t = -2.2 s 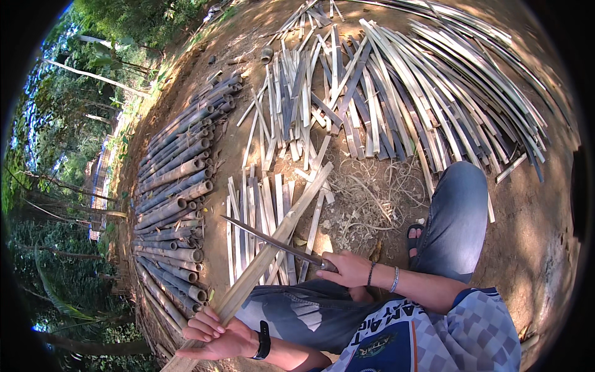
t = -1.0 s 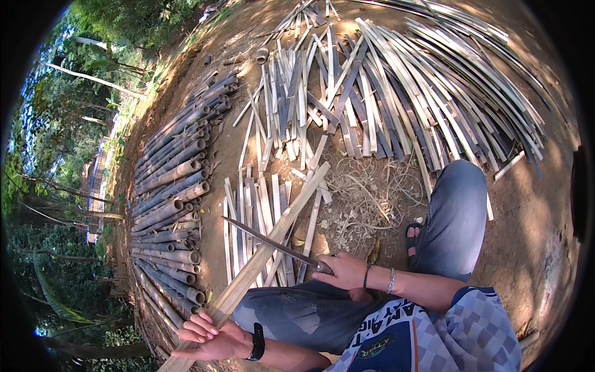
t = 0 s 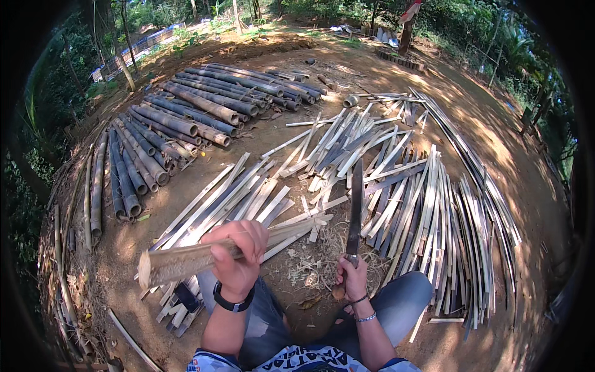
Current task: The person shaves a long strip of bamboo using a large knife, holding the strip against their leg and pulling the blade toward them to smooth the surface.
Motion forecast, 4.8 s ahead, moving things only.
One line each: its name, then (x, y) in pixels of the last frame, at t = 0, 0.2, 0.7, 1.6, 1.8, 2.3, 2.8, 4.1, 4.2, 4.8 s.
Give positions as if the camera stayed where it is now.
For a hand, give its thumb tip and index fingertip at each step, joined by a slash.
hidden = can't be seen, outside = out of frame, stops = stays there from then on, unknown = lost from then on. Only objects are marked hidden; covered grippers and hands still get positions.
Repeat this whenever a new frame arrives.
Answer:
long pale bamboo strip: (200, 258) (227, 130) (282, 138) (228, 162) (226, 162) (243, 167) (252, 170) (272, 181) stops
large knife: (354, 228) (415, 197) (422, 168) (280, 197) (299, 204) (288, 205) (313, 214) (313, 209) (320, 215) (314, 211)
left hand: (207, 244)/(251, 258) (232, 114)/(261, 152) (262, 66)/(276, 102) (168, 136)/(203, 160) (154, 150)/(198, 161) (158, 161)/(209, 167) (159, 150)/(204, 159) (155, 141)/(201, 153) (156, 139)/(201, 151) (155, 138)/(197, 150)
right hand: (342, 261)/(342, 262) (393, 234)/(395, 237) (407, 212)/(410, 220) (288, 242)/(287, 249) (299, 244)/(297, 257) (301, 249)/(299, 261) (308, 241)/(304, 253) (306, 234)/(301, 251) stops

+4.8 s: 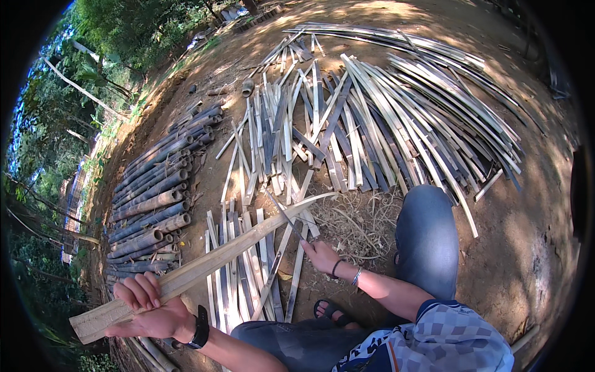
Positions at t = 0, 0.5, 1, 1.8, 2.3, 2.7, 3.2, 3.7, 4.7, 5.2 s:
long pale bamboo strip: (208, 264) (205, 262) (204, 266) (202, 278) (196, 276) (197, 277) (198, 283) (200, 279) (203, 276) (207, 274)
large knife: (287, 219) (324, 223) (258, 238) (289, 222) (252, 237) (249, 233) (273, 223) (260, 227) (276, 217) (291, 221)
left hand: (104, 334)/(133, 307) (101, 328)/(131, 304) (105, 335)/(133, 312) (117, 357)/(144, 327) (112, 351)/(143, 319) (117, 356)/(149, 322) (119, 362)/(150, 325) (120, 359)/(151, 322) (117, 356)/(149, 326) (115, 353)/(144, 324)
right hand: (302, 243)/(311, 258) (319, 234)/(326, 252) (285, 265)/(297, 270) (300, 253)/(307, 269) (289, 270)/(297, 284) (289, 268)/(299, 282) (296, 260)/(304, 280) (298, 256)/(305, 274) (304, 243)/(310, 265) (302, 243)/(310, 263)

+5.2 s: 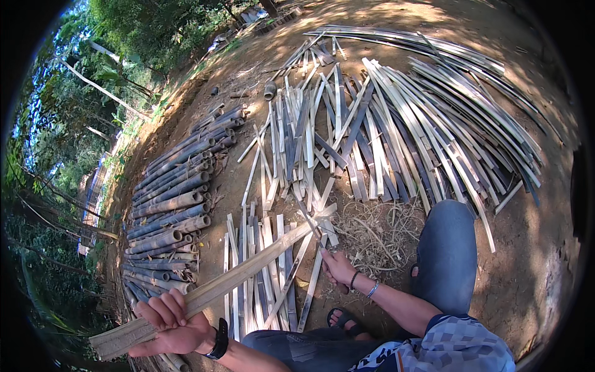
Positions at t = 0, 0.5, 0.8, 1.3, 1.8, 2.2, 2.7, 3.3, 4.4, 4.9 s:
large knife: (313, 228) (321, 225) (309, 223) (312, 227) (327, 229) (329, 223) (329, 224) (296, 233) (325, 223) (322, 226)
left hand: (128, 349)/(161, 324) (128, 345)/(161, 320) (126, 341)/(158, 317) (124, 340)/(155, 317) (124, 336)/(155, 314) (124, 338)/(157, 317) (121, 333)/(152, 312) (127, 338)/(154, 319) stops
right hand: (323, 250)/(329, 270) (329, 247)/(334, 266) (326, 252)/(335, 268) (322, 254)/(331, 269) (332, 250)/(337, 265) (334, 246)/(342, 261) (334, 248)/(338, 266) (312, 263)/(323, 278) (335, 245)/(336, 265) (334, 245)/(335, 265)

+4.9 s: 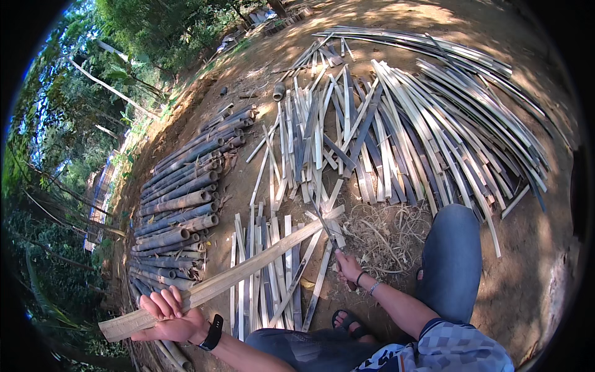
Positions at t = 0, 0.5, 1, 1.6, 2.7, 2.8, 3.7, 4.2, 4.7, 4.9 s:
long pale bamboo strip: (232, 275) (233, 277) (281, 299) (316, 296) (315, 345) (315, 345) (316, 339) stops
large knife: (327, 229) (326, 230) (305, 273) (333, 258) (337, 305) (341, 300) (339, 295) (350, 280) (360, 270) (339, 288)
left hand: (130, 338)/(158, 317) (128, 336)/(157, 318) outside outside outside unknown
right hand: (339, 248)/(340, 268) (335, 250)/(339, 270) (333, 288)/(346, 295) (360, 267)/(377, 271) (361, 314)/(381, 316) (362, 311)/(381, 313) (366, 298)/(387, 305) (366, 290)/(388, 298) (370, 282)/(391, 297) (367, 292)/(388, 302)

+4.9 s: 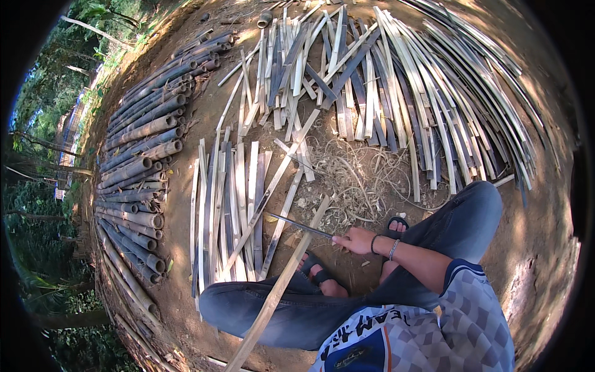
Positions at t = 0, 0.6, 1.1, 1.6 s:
long pale bamboo strip: (281, 283) (275, 284) (268, 286) (247, 306)
large knife: (304, 227) (322, 219) (327, 215) (331, 214)
right hand: (334, 236)/(355, 250) (336, 231)/(355, 249) (339, 230)/(359, 247) (340, 219)/(354, 241)

